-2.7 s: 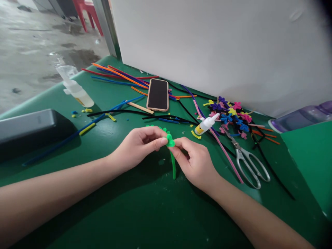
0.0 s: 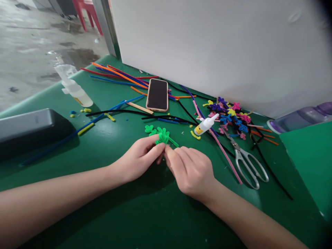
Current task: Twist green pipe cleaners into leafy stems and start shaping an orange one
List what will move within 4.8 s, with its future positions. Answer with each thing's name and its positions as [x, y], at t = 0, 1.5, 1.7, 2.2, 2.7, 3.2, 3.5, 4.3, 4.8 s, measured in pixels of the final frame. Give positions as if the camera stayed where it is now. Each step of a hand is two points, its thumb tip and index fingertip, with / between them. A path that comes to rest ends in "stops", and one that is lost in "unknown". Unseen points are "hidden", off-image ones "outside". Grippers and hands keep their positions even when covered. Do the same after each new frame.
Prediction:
green pipe cleaner leafy stem: [163, 142] [167, 144] [168, 144] [168, 144] [170, 145] [169, 145] [166, 144] [164, 142] [164, 142]
left hand: [166, 144]/[162, 158] [168, 144]/[166, 145] [168, 144]/[165, 147] [168, 144]/[163, 146] [167, 143]/[165, 145] [167, 143]/[167, 144] [165, 140]/[161, 147] [166, 140]/[165, 145] [169, 143]/[165, 146]
right hand: [167, 156]/[166, 149] [169, 152]/[166, 156] [168, 153]/[165, 157] [169, 145]/[167, 146] [171, 145]/[169, 147] [170, 145]/[167, 148] [164, 152]/[165, 147] [173, 146]/[168, 146] [175, 143]/[172, 146]

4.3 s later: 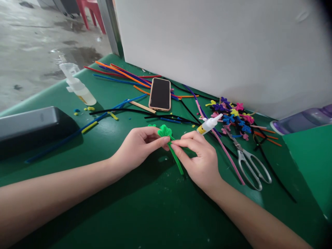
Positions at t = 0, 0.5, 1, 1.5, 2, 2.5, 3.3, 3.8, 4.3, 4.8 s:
green pipe cleaner leafy stem: [168, 141] [167, 142] [169, 141] [170, 140] [171, 141] [174, 145] [168, 140] stops
left hand: [170, 139]/[168, 144] [172, 143]/[169, 145] [170, 138]/[167, 146] [173, 144]/[170, 146] [172, 146]/[168, 147] [175, 151]/[174, 153] [170, 138]/[167, 143] [170, 138]/[166, 143] [173, 145]/[167, 151] [172, 141]/[170, 145]
right hand: [176, 145]/[172, 145] [179, 143]/[175, 145] [180, 144]/[176, 144] [180, 143]/[177, 144] [176, 145]/[176, 143] [175, 146]/[177, 148] [176, 146]/[174, 147] [178, 146]/[175, 149] [179, 145]/[178, 149] [179, 144]/[179, 148]

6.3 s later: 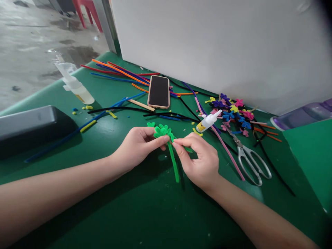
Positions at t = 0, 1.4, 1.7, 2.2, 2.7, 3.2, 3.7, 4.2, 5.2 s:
right hand: [177, 146]/[174, 145] [172, 151]/[168, 149] [173, 142]/[172, 145] [168, 146]/[168, 149] [171, 142]/[169, 142] [169, 144]/[169, 148] [169, 144]/[169, 149] [174, 139]/[170, 146] [175, 142]/[174, 143]

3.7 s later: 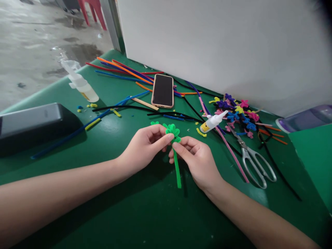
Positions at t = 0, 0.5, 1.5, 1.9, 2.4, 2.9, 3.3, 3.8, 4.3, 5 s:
green pipe cleaner leafy stem: [174, 141] [175, 140] [174, 141] [174, 142] [173, 142] [171, 139] [174, 140] [174, 140] [173, 140] [177, 147]
left hand: [175, 135]/[169, 142] [175, 138]/[172, 142] [174, 143]/[171, 149] [176, 145]/[171, 151] [176, 144]/[171, 150] [173, 136]/[171, 141] [175, 138]/[171, 147] [175, 139]/[174, 146] [175, 141]/[173, 143] [177, 145]/[185, 145]
right hand: [174, 144]/[174, 149] [179, 139]/[176, 145] [180, 142]/[179, 143] [182, 142]/[178, 145] [182, 143]/[180, 145] [179, 144]/[179, 140] [182, 142]/[178, 144] [180, 144]/[175, 144] [174, 148]/[174, 146] [176, 151]/[180, 155]

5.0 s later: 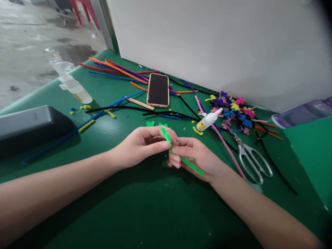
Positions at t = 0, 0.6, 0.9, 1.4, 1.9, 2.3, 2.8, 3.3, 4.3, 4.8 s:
green pipe cleaner leafy stem: [171, 147] [167, 136] [167, 136] [169, 135] [167, 142] [165, 140] [169, 137] [170, 140] [174, 135] [177, 134]
left hand: [171, 144]/[179, 144] [170, 141]/[168, 143] [170, 142]/[166, 144] [163, 130]/[169, 130] [171, 146]/[168, 148] [171, 142]/[166, 149] [164, 128]/[163, 141] [169, 136]/[162, 145] [175, 159]/[169, 159] [168, 145]/[164, 148]
right hand: [171, 150]/[174, 154] [172, 146]/[172, 145] [173, 145]/[172, 146] [174, 141]/[173, 145] [171, 145]/[174, 155] [168, 148]/[169, 151] [171, 140]/[170, 144] [170, 142]/[169, 146] [177, 135]/[176, 138] [178, 133]/[179, 134]

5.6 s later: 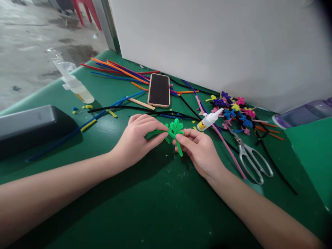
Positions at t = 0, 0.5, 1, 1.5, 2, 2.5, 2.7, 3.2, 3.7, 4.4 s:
green pipe cleaner leafy stem: [175, 133] [173, 137] [172, 138] [171, 140] [174, 136] stops
left hand: [167, 135]/[166, 134] [168, 141]/[168, 143] [166, 140]/[164, 143] [166, 141]/[163, 144] [167, 132]/[167, 143] [175, 146]/[171, 153] [173, 142]/[170, 148] [172, 139]/[169, 143] [171, 138]/[166, 141] [171, 139]/[169, 138]
right hand: [177, 135]/[177, 136] [176, 135]/[175, 142] [174, 139]/[173, 147] [172, 141]/[172, 148] [177, 135]/[176, 142] [176, 136]/[176, 143] [177, 135]/[177, 143] [175, 136]/[176, 146] [172, 141]/[171, 143] [174, 141]/[173, 146]

